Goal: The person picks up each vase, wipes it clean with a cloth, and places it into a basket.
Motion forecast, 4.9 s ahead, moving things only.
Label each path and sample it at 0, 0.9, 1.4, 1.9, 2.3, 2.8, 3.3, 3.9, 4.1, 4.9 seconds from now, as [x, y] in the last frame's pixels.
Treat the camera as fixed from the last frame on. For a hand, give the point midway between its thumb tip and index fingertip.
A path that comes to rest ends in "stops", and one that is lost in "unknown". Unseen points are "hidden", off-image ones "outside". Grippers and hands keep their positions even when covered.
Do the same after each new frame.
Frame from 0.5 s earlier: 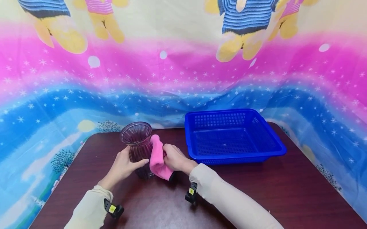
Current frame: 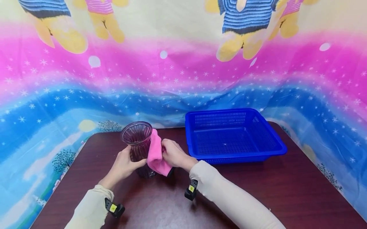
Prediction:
pink cloth with black trim: [156, 153] [154, 146] [154, 145] [155, 146] [155, 146] [156, 147] [157, 148] [158, 152] [159, 152] [161, 159]
right hand: [165, 152] [157, 144] [157, 145] [157, 146] [158, 146] [160, 147] [160, 149] [162, 152] [162, 153] [166, 159]

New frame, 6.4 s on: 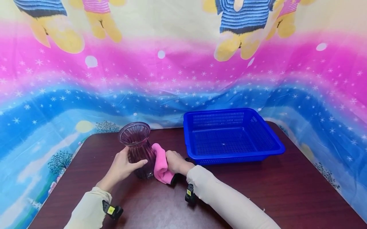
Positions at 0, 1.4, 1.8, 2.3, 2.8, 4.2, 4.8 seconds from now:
pink cloth with black trim: [162, 165] [162, 166] [162, 166] [161, 166] [162, 168] [173, 179] [182, 185]
right hand: [167, 167] [167, 166] [169, 164] [169, 164] [169, 165] [179, 176] [191, 183]

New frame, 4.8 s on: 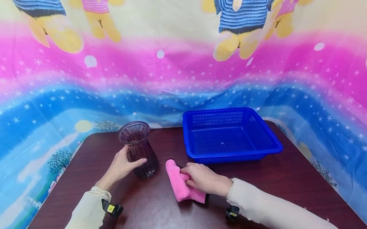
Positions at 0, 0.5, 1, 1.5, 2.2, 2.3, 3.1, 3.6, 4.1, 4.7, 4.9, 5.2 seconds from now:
pink cloth with black trim: [182, 184] [191, 187] [200, 190] [200, 193] [201, 195] stops
right hand: [190, 181] [199, 186] [207, 188] [200, 192] [199, 196] [196, 196] unknown

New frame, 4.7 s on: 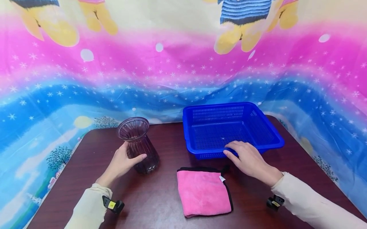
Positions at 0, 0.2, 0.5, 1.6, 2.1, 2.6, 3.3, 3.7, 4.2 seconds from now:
purple ribbed glass vase: [139, 145] [140, 145] [139, 145] [139, 143] [142, 138] [146, 131] [156, 121] [163, 116] [173, 110]
left hand: [142, 147] [142, 147] [142, 147] [143, 144] [146, 139] [149, 132] [161, 122] [167, 116] [177, 112]

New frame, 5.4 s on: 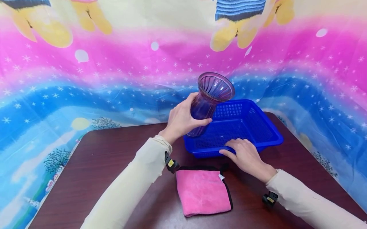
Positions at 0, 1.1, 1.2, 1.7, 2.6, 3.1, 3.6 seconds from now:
purple ribbed glass vase: [205, 106] [221, 119] [221, 120] [222, 125] [222, 133] [222, 135] hidden
left hand: [209, 106] [224, 120] [224, 121] [226, 125] [227, 134] [228, 136] unknown

